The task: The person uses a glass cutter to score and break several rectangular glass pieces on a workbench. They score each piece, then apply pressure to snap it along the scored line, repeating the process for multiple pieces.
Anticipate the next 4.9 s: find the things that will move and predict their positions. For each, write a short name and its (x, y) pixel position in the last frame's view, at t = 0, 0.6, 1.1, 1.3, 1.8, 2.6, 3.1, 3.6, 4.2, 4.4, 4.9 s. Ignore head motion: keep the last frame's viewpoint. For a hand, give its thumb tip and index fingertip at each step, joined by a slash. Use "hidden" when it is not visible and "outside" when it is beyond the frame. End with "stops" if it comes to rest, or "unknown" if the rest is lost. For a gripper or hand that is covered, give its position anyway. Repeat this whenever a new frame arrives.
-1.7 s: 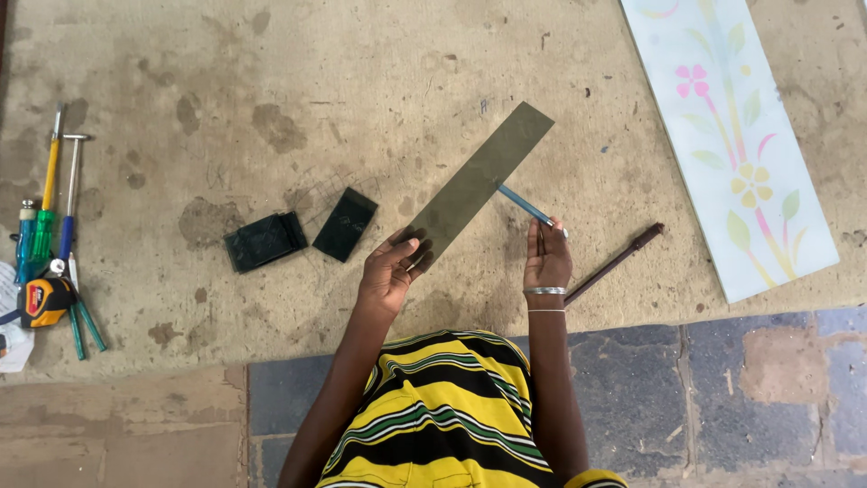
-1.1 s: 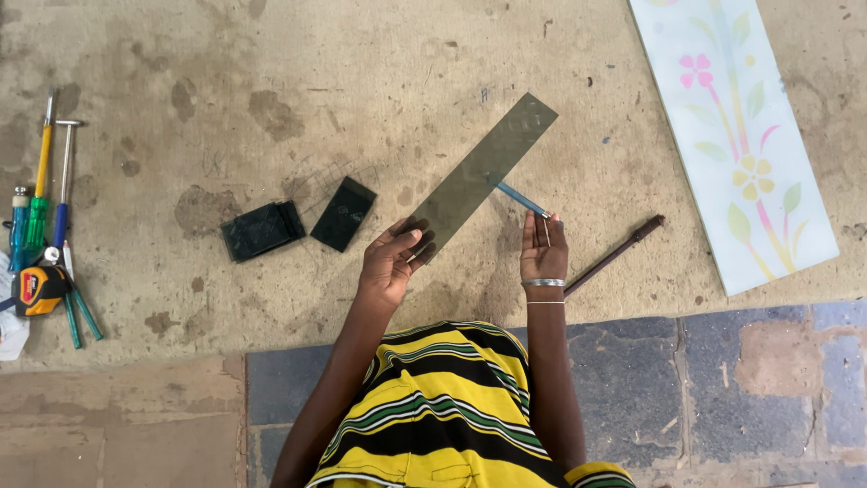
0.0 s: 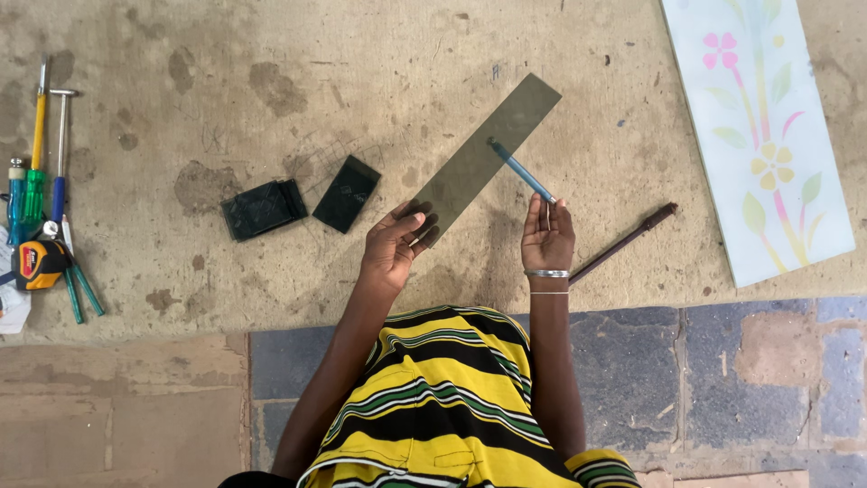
blue-handled glass cutter: (523, 172) (525, 172) (538, 198) (541, 201) (540, 202) (536, 201) (533, 201) (527, 201) (531, 211) (538, 213) (550, 218)
long tinted glass strip: (481, 161) (455, 172) (437, 167) (439, 131) (427, 134) stops
short tinted glass piece: hidden (504, 138) (504, 138) (504, 138) (505, 138) (499, 147) (500, 146) (481, 187) (448, 181) (471, 181) (484, 181)
left hand: (420, 218)/(417, 203) (417, 216)/(416, 199) (407, 200)/(405, 186) (411, 166)/(400, 151) (497, 177)/(474, 129) (489, 173)/(463, 133) (479, 165)/(459, 153) (468, 186)/(447, 172) (442, 178)/(422, 169) (463, 181)/(439, 166) (449, 171)/(421, 131)
right hand: (563, 204)/(554, 202) (561, 203)/(552, 203) (576, 229)/(567, 226) (577, 235)/(568, 232) (574, 237)/(566, 235) (569, 238)/(561, 235) (566, 234)/(559, 228) (569, 227)/(555, 219) (573, 239)/(563, 231) (577, 242)/(568, 236) (586, 255)/(577, 249)

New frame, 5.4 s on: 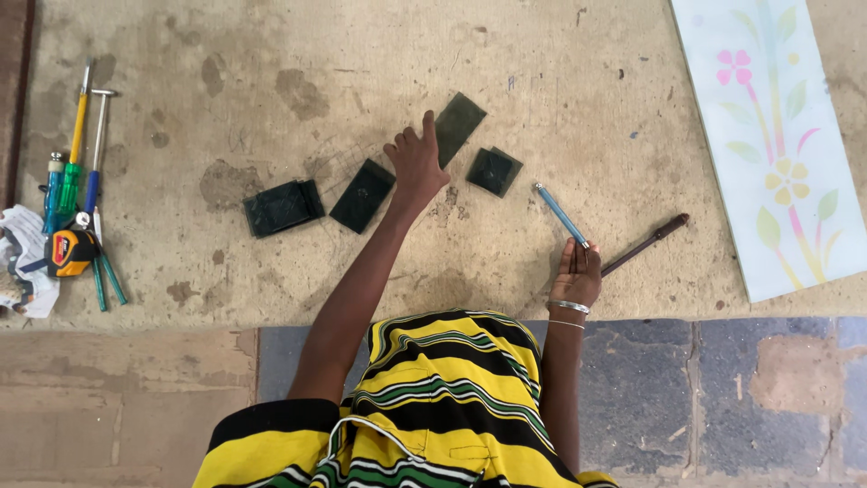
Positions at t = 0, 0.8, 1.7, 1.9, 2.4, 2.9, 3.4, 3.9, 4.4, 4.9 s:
blue-handled glass cutter: (561, 216) (546, 219) (518, 206) (515, 201) (517, 198) (519, 201) stops
long tinted glass strip: (450, 136) (452, 160) (479, 185) stops
left hand: (438, 172)/(428, 118) (437, 178)/(419, 157) (460, 213)/(443, 189) (461, 212)/(444, 189) (463, 210)/(445, 187) (462, 207)/(444, 186) stops
right hand: (598, 250)/(587, 244) (591, 245)/(580, 240) (565, 218)/(554, 217) (569, 220)/(557, 218) (569, 219)/(560, 218) (569, 220)/(560, 218) (565, 220)/(557, 221) (560, 221)/(553, 222) (562, 223)/(554, 222) (566, 227)/(559, 226)

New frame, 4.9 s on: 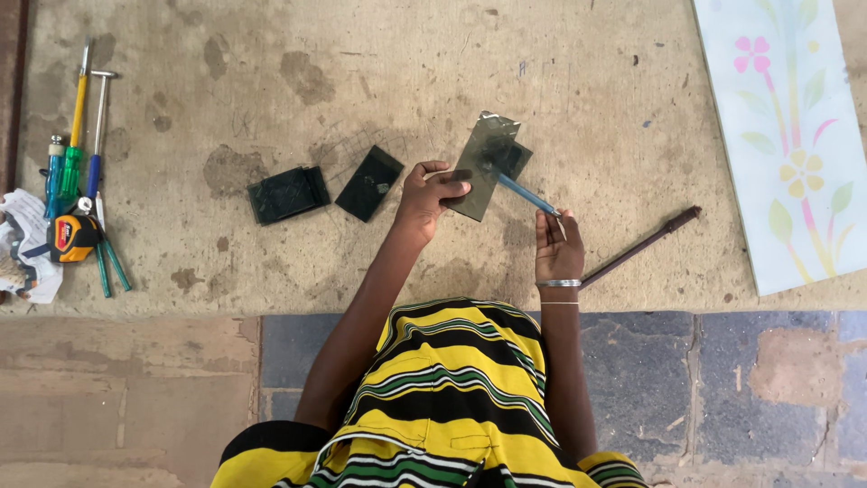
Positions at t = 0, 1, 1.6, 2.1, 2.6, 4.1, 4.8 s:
blue-handled glass cutter: (524, 192) (520, 196) (521, 195) (521, 193) (562, 181) (536, 191) (530, 200)
left hand: (464, 186)/(446, 165) (466, 189)/(448, 168) (466, 193)/(449, 171) (458, 199)/(440, 176) (446, 191)/(430, 167) (446, 200)/(421, 179) (454, 208)/(431, 185)

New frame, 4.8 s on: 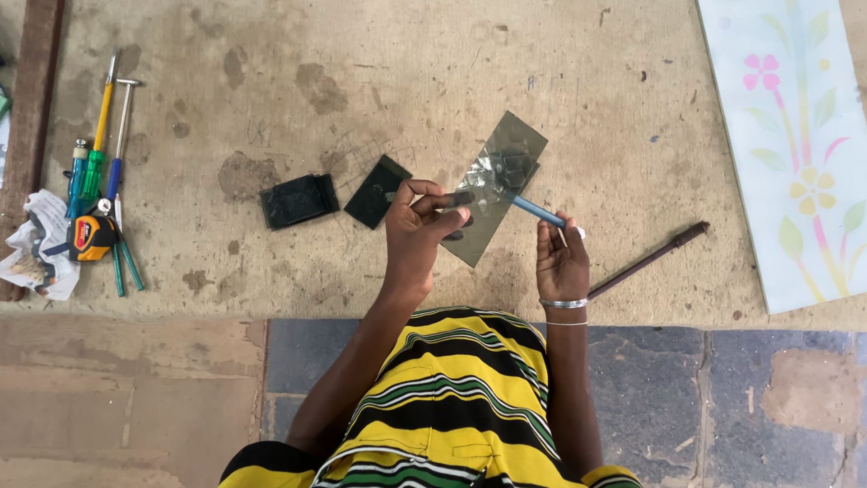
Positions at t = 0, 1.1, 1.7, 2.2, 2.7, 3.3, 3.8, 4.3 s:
blue-handled glass cutter: (539, 211) (522, 206) (519, 202) (520, 201) (524, 204) (603, 223) (583, 252) (534, 255)
long tinted glass strip: (492, 187) (481, 183) (483, 184) (482, 186) (482, 183) (495, 225) (494, 237) (493, 235)
left hand: (463, 215)/(442, 193) (457, 200)/(434, 187) (460, 200)/(437, 187) (460, 201)/(437, 188) (458, 200)/(435, 187) (465, 230)/(456, 213) (471, 241)/(469, 220) (476, 266)/(465, 220)
right hand: (576, 224)/(560, 218) (553, 219)/(540, 216) (551, 218)/(540, 214) (557, 217)/(545, 212) (562, 221)/(550, 216) (604, 237)/(595, 222) (566, 242)/(569, 229) (507, 242)/(507, 232)

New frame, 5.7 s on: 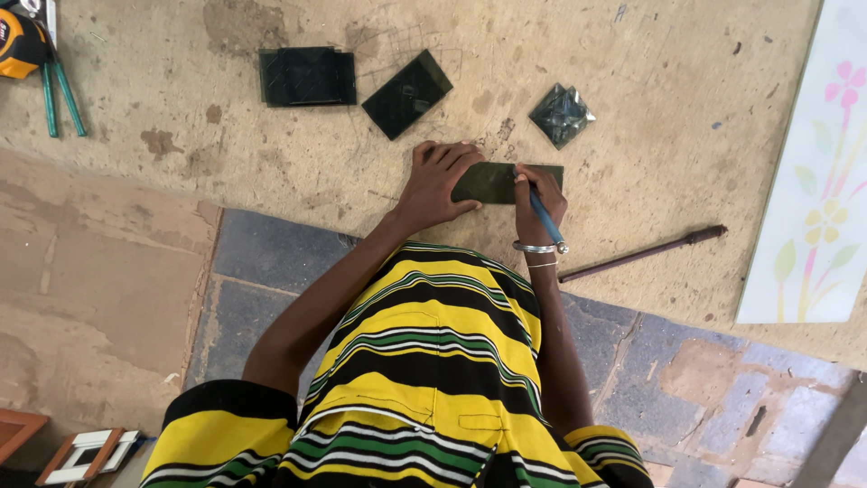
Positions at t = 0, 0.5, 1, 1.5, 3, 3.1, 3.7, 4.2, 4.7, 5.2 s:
blue-handled glass cutter: (542, 214) (534, 217) (531, 218) (531, 219) (576, 234) (563, 228) (551, 193) (545, 156) stops
long tinted glass strip: (505, 183) (507, 181) (505, 182) (505, 184) (505, 195) (507, 191) (509, 122) (506, 129) stops
left hand: (480, 210)/(480, 158) (480, 211)/(480, 159) (478, 210)/(480, 159) (477, 211)/(480, 161) (487, 196)/(483, 164) (486, 191)/(483, 158) (478, 143)/(460, 116) stops
right hand: (522, 176)/(521, 167) (520, 176)/(515, 171) (518, 181)/(511, 169) (515, 184)/(507, 175) (553, 235)/(547, 244) (546, 239)/(545, 245) (578, 201)/(580, 194) (578, 186)/(570, 178) (584, 188)/(575, 183) (582, 189)/(574, 190)

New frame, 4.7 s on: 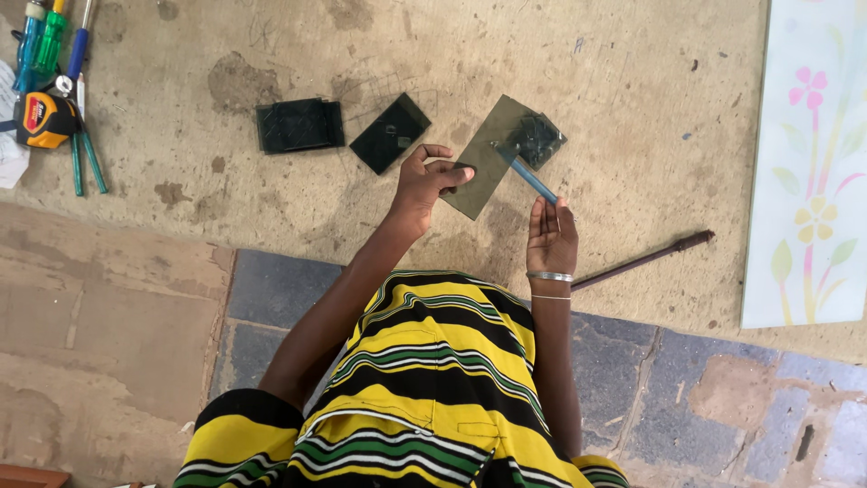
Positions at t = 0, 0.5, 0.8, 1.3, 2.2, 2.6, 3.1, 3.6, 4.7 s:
blue-handled glass cutter: (531, 178) (530, 181) (528, 182) (525, 193) (525, 181) (527, 179) (531, 204) (566, 226) (569, 225)
long tinted glass strip: (486, 156) (485, 156) (481, 152) (488, 151) (488, 154) (474, 179) (460, 168) (505, 159) (512, 163)
left hand: (467, 173)/(449, 154) (467, 172)/(448, 153) (466, 170)/(447, 149) (468, 170)/(448, 150) (466, 173)/(445, 158) (466, 174)/(444, 159) (452, 164)/(431, 150) (496, 167)/(477, 145) (491, 180)/(474, 140)
right hand: (565, 205)/(557, 201) (564, 205)/(556, 207) (564, 206)/(555, 206) (554, 206)/(549, 203) (561, 206)/(553, 205) (563, 205)/(554, 205) (565, 221)/(560, 220) (603, 254)/(594, 248) (604, 252)/(599, 248)

